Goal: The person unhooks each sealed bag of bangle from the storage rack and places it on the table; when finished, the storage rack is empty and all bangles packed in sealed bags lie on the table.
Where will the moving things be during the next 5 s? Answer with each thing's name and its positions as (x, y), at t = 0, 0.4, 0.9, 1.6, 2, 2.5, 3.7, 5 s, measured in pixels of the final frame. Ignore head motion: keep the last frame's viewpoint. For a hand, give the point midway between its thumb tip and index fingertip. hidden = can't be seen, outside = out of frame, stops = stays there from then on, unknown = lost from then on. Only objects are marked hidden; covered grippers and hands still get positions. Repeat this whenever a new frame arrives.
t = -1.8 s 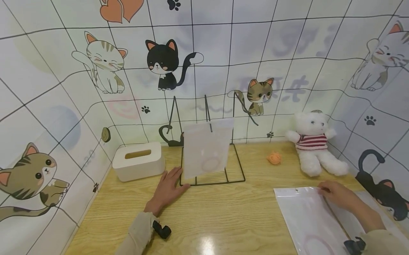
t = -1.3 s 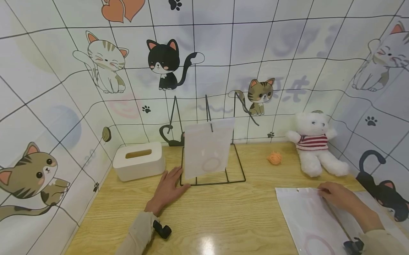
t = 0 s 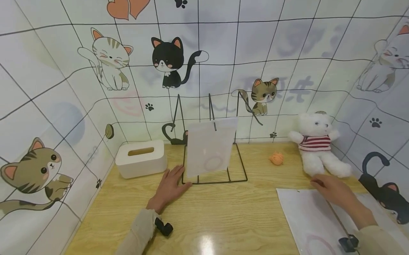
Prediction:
right hand: (313, 185) (294, 177) (256, 154) (244, 137) (241, 133) (242, 131) (238, 132) (232, 132)

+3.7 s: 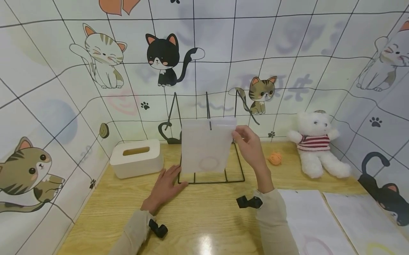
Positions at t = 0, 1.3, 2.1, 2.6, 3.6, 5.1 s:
sealed bag with mauve bangle: (207, 146) (207, 150) (208, 153) (209, 155) (212, 161) (199, 186)
right hand: (235, 131) (228, 131) (228, 132) (229, 132) (232, 137) (210, 157)

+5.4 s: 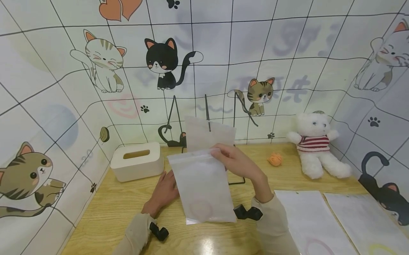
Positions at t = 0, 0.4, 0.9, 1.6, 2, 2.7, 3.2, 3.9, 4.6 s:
sealed bag with mauve bangle: (203, 188) (208, 196) (211, 201) (214, 213) (212, 219) (240, 225) (252, 228) (256, 227) (249, 226)
right hand: (213, 156) (218, 161) (221, 169) (228, 177) (232, 181) (253, 187) (263, 192) (264, 190) (247, 163)

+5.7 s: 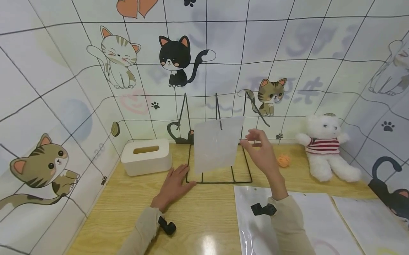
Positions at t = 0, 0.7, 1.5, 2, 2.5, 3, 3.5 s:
sealed bag with white bangle: (217, 145) (217, 145) (221, 146) (218, 150) (218, 153) (220, 155) (221, 161)
right hand: (247, 136) (240, 135) (240, 136) (237, 139) (239, 145) (240, 146) (242, 147)

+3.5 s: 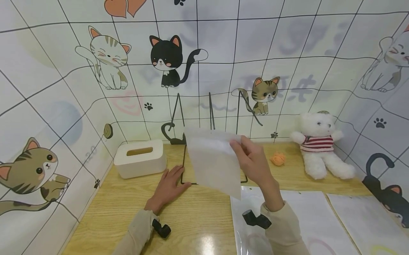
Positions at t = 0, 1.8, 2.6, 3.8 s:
sealed bag with white bangle: (215, 161) (196, 197) (207, 206) (204, 227)
right hand: (235, 147) (222, 169) (226, 175) (225, 196)

